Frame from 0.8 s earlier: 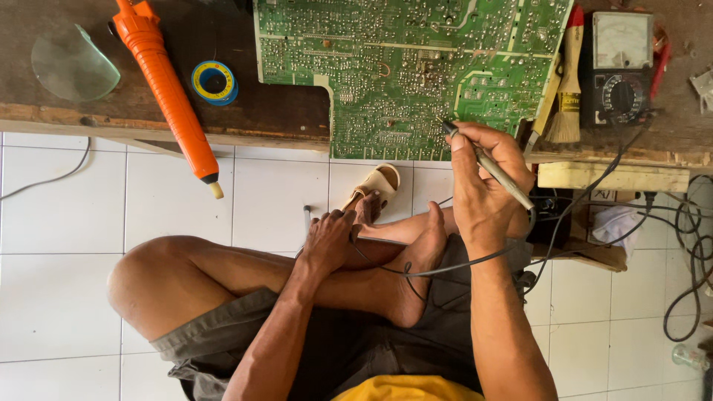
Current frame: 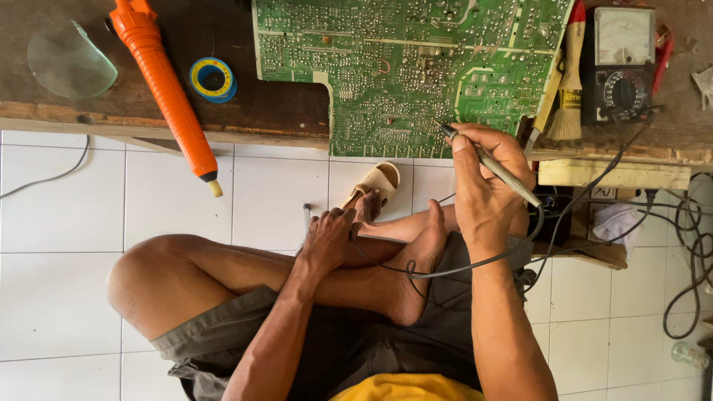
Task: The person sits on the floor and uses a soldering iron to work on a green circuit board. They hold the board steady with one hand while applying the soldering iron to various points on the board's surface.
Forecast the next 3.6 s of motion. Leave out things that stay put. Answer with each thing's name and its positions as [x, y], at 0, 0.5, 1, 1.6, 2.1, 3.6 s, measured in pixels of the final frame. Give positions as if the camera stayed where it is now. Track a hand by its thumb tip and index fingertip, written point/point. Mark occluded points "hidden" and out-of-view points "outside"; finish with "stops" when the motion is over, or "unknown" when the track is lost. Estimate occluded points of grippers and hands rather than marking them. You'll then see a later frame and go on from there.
grey corded soldering iron: [490, 164] [488, 160] [491, 158] [511, 138] [512, 137] [505, 144]
right hand: [459, 136]/[459, 136] [460, 135]/[460, 133] [461, 132]/[459, 130] [475, 116]/[470, 122] stops

